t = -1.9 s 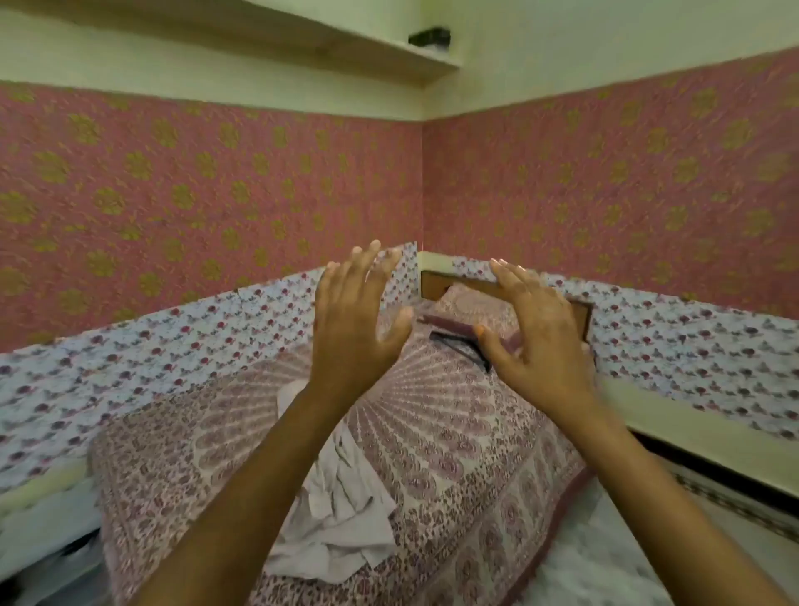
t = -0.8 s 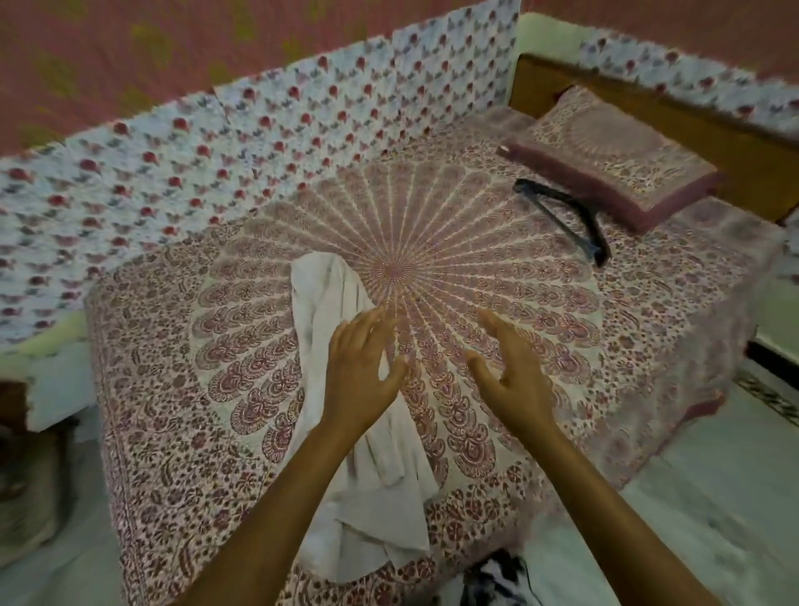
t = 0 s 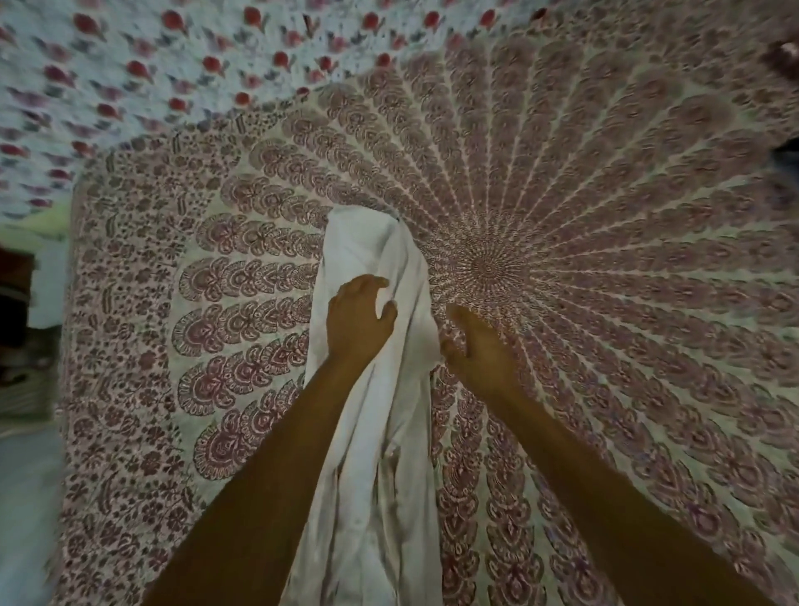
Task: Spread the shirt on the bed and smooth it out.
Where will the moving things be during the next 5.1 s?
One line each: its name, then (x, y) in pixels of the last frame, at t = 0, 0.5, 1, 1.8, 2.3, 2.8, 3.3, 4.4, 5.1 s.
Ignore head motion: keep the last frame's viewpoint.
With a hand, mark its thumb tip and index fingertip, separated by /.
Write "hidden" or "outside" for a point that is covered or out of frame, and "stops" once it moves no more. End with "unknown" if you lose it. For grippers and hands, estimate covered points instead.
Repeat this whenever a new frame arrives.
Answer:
white long-sleeved button-up shirt: (377, 412) (378, 356) (381, 354) (367, 395) hidden hidden hidden hidden hidden
left hand: (391, 303)/(385, 284) (378, 220)/(352, 208) (362, 214)/(353, 209) (378, 221)/(393, 196) unknown
right hand: (444, 337)/(450, 303) (394, 267)/(414, 242) (433, 243)/(426, 244) (434, 230)/(445, 225) unknown

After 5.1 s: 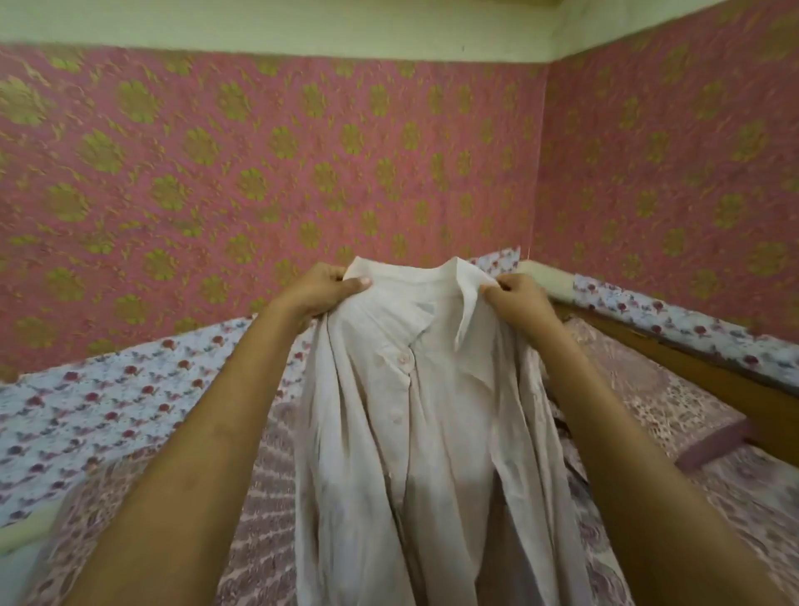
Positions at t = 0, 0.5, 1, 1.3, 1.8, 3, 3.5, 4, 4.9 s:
white long-sleeved button-up shirt: (431, 444) (435, 466) (437, 474) (429, 515) (431, 531) (368, 531) (363, 533) (404, 531) (438, 548)
left hand: (370, 280)/(367, 297) (394, 382)/(386, 388) (405, 410)/(398, 396) (399, 501)/(396, 490) (335, 555)/(325, 559) (226, 575)/(222, 583) outside outside/(244, 599) outside
right hand: (487, 285)/(498, 299) (465, 386)/(464, 388) (445, 419)/(451, 403) (434, 493)/(428, 491) (397, 550)/(399, 538) (250, 581)/(250, 585) outside/(232, 603) (324, 595)/(317, 598) outside

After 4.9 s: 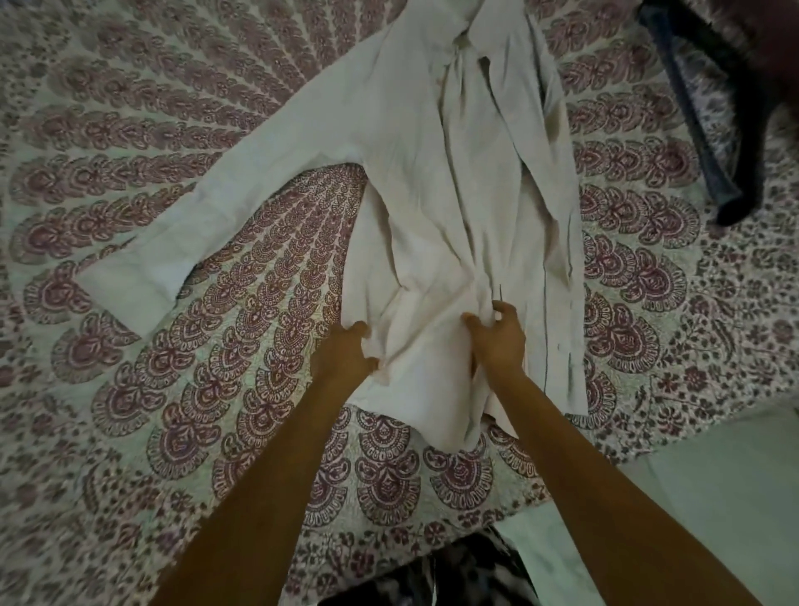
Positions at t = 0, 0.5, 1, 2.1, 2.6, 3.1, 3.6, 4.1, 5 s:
white long-sleeved button-up shirt: (456, 231) (459, 236) (458, 234) (423, 257) (425, 252) (424, 257) (431, 233) (436, 195) (429, 187)
left hand: (380, 362)/(366, 335) (356, 373)/(351, 363) (375, 376)/(359, 376) (271, 390)/(275, 398) (274, 399)/(271, 400) (241, 407)/(232, 388) (310, 235)/(314, 239) (331, 173)/(337, 179) (370, 89)/(372, 70)
right hand: (466, 311)/(493, 301) (474, 319)/(471, 314) (516, 315)/(529, 308) (396, 400)/(402, 387) (496, 371)/(488, 369) (459, 408)/(474, 398) (447, 254)/(445, 244) (405, 170)/(408, 192) (435, 93)/(445, 81)

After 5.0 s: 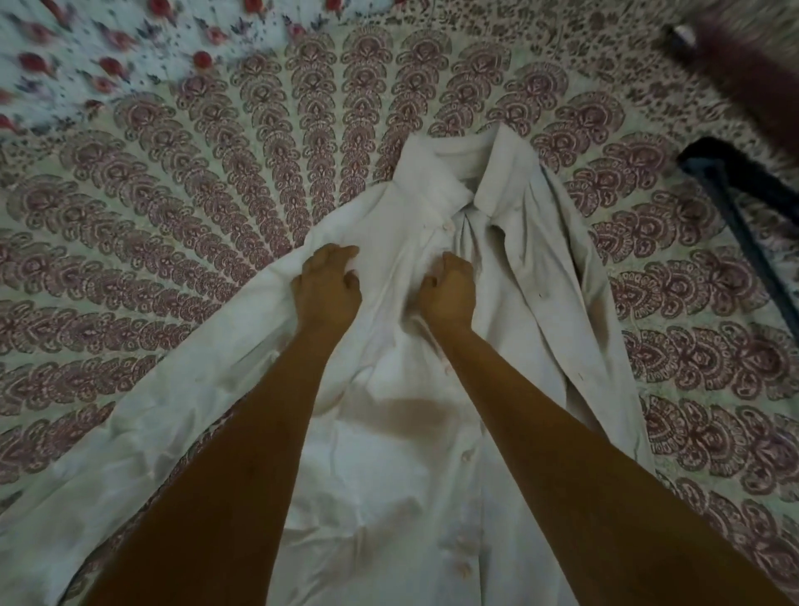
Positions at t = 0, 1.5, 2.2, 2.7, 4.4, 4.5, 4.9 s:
white long-sleeved button-up shirt: (431, 400) (465, 496) (448, 604) (434, 564) outside (430, 582) (440, 604)
left hand: (349, 272)/(353, 246) (514, 491)/(549, 510) outside outside unknown
right hand: (435, 274)/(446, 253) (578, 449)/(583, 412) outside outside outside outside outside

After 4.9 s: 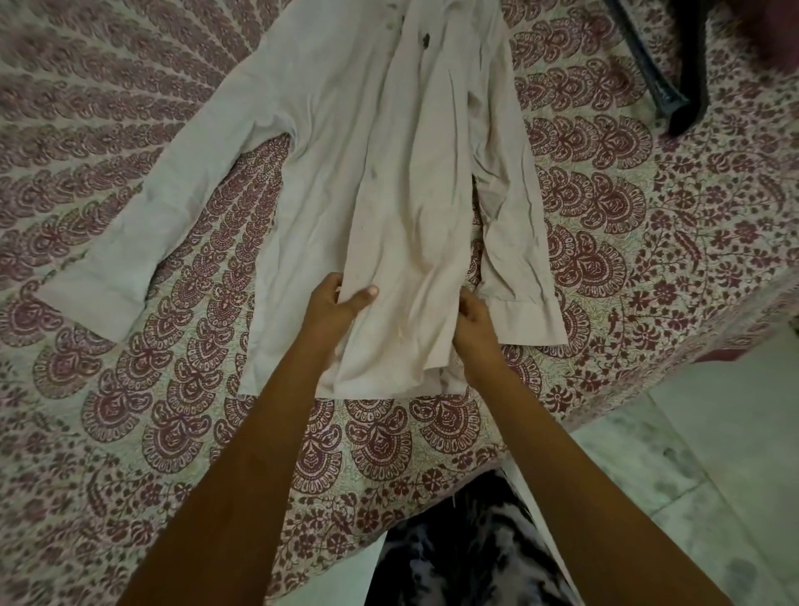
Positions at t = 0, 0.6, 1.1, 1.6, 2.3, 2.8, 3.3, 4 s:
white long-sleeved button-up shirt: (375, 187) (386, 196) (384, 195) (392, 185) (400, 156) (395, 151) (411, 139) (468, 113)
left hand: (377, 287)/(366, 277) (344, 304)/(326, 295) (348, 317)/(329, 272) (400, 311)/(389, 288) (442, 184)/(422, 162) (451, 172)/(425, 160) (455, 204)/(424, 173) (716, 193)/(686, 198)
right hand: (433, 302)/(428, 293) (543, 314)/(538, 303) (513, 299)/(512, 314) (543, 306)/(550, 290) (635, 171)/(646, 176) (671, 218)/(706, 238) (777, 210)/outside (744, 247)/(757, 241)

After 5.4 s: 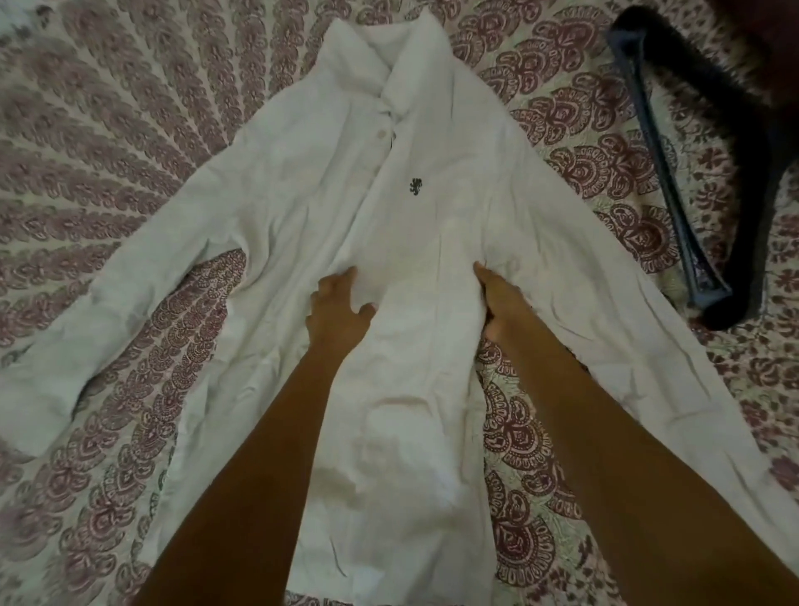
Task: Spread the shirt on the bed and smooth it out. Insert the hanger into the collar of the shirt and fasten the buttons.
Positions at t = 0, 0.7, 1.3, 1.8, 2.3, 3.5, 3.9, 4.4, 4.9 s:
white long-sleeved button-up shirt: (368, 300) (380, 305) (354, 325) (353, 346) (367, 336) (368, 234) (368, 247) (386, 265) (386, 265)
left hand: (371, 304)/(348, 270) (369, 332)/(338, 310) (341, 481)/(332, 454) (321, 562)/(309, 532) (316, 311)/(312, 316) (246, 97)/(239, 96) (303, 136)/(300, 122) (394, 174)/(392, 138) (569, 215)/(569, 168)
right hand: (470, 263)/(461, 274) (506, 323)/(500, 326) (449, 443)/(463, 434) (511, 514)/(532, 511) (475, 335)/(473, 319) (386, 97)/(389, 55) (407, 141)/(423, 111) (517, 168)/(530, 137) (711, 235)/(791, 208)

